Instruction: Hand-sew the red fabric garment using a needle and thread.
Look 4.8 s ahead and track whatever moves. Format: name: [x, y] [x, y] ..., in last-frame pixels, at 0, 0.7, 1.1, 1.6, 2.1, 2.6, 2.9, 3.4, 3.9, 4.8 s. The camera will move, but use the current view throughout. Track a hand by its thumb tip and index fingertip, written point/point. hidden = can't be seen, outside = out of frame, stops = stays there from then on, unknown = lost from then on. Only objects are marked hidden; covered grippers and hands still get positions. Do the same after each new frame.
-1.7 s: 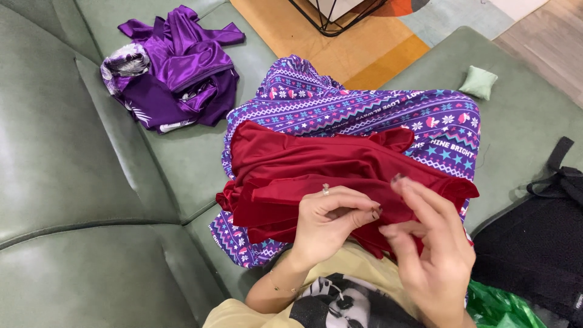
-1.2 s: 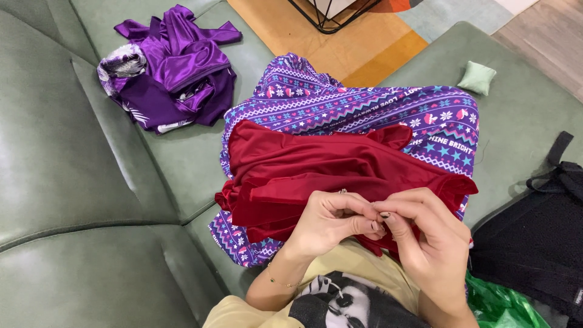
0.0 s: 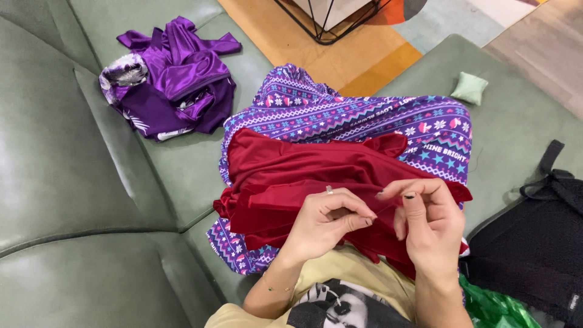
sewing needle with thread: [377, 217] [318, 163] [272, 136] [317, 156] [315, 157] [320, 158] [323, 159] [302, 151] [303, 148] hidden
left hand: [370, 220]/[372, 215] [310, 161]/[311, 164] [266, 137]/[267, 140] [309, 155]/[311, 157] [309, 157]/[309, 159] [313, 157]/[313, 158] [314, 157]/[314, 159] [296, 151]/[296, 150] [299, 150]/[298, 152] [202, 116]/[202, 121]
right hand: [408, 192]/[404, 199] [427, 197]/[424, 203] [421, 195]/[419, 200] [375, 173]/[375, 167] [355, 170]/[355, 176] [344, 192]/[343, 198] [344, 181]/[329, 186] [378, 166]/[376, 161] [397, 159]/[398, 160] [448, 172]/[449, 172]

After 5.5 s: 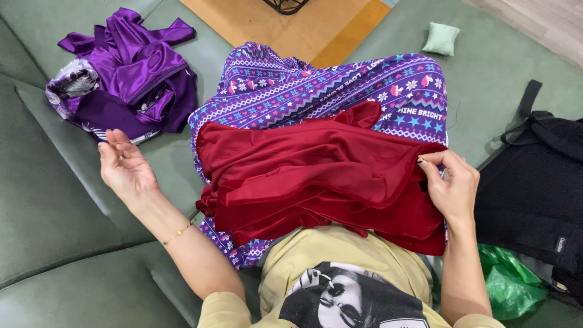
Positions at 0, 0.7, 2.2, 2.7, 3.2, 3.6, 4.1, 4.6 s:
sewing needle with thread: hidden hidden [352, 133] [311, 126] [299, 133] [290, 135] [278, 138] hidden
left hand: [103, 145]/[106, 140] [54, 135]/[49, 138] [345, 134]/[351, 134] [302, 126]/[311, 126] [295, 136]/[302, 135] [335, 201]/[340, 199] [273, 143]/[281, 139] [270, 128]/[276, 127]
right hand: [425, 159]/[423, 160] [424, 180]/[421, 174] [416, 169]/[409, 181] [408, 172]/[404, 186] [416, 165]/[409, 175] [384, 131]/[377, 134] [349, 167]/[359, 176] [343, 198]/[360, 212]

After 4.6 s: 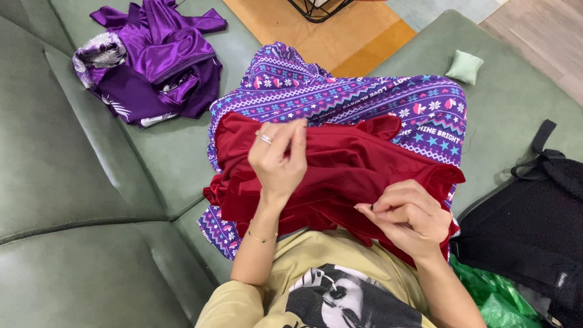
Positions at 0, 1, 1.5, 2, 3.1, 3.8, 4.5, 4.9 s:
red velvet garment: [333, 180] [333, 180] [333, 180] [333, 180] [348, 173] [361, 173] [368, 174] [364, 166]
left hand: [300, 123]/[306, 123] [377, 166]/[369, 158] [306, 53]/[316, 52] [202, 170]/[210, 149] [257, 179]/[264, 154] [344, 211]/[347, 171] [351, 170]/[358, 162] [248, 97]/[255, 57]
right hand: [360, 201]/[376, 216] [473, 160]/[473, 171] unknown

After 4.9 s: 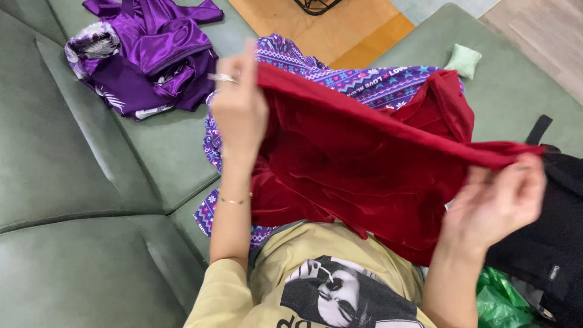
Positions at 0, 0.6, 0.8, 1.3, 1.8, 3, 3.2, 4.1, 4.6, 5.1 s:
red velvet garment: [360, 159] [367, 158] [371, 159] [368, 157] [377, 160] [365, 157] [361, 158] [351, 157] stops
sewing needle with thread: hidden hidden hidden hidden hidden hidden hidden [349, 199] [348, 201] [368, 205]
left hand: [243, 89]/[250, 47] [353, 203]/[361, 195] [362, 202]/[367, 184] [360, 201]/[366, 186] [316, 101]/[310, 84] [341, 190]/[334, 176] [327, 182]/[323, 170] [343, 194]/[331, 169] [344, 199]/[331, 168] [342, 204]/[336, 173]
right hand: [501, 162]/[512, 162] [496, 213]/[500, 213] [577, 257]/[571, 248] [395, 195]/[402, 185] [465, 192]/[489, 187] [370, 163]/[375, 153] [381, 180]/[383, 179] [346, 199]/[353, 196] [349, 201]/[349, 200] [381, 209]/[376, 205]

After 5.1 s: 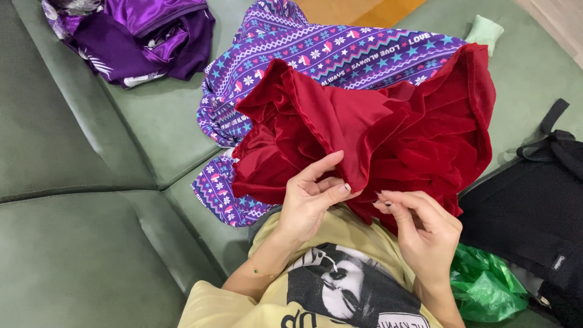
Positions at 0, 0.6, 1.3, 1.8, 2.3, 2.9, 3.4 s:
sewing needle with thread: [376, 193] [363, 195] [359, 193] [355, 194] [355, 199] [356, 203] [352, 203]
left hand: [347, 190]/[341, 156] [348, 188]/[347, 171] [349, 192]/[347, 172] [350, 194]/[347, 175] [350, 198]/[347, 178] [351, 203]/[346, 172] [343, 193]/[338, 179]
right hand: [390, 197]/[385, 193] [372, 203]/[370, 195] [368, 201]/[366, 195] [367, 200]/[362, 193] [362, 204]/[363, 198] [369, 207]/[362, 204] [364, 209]/[358, 202]

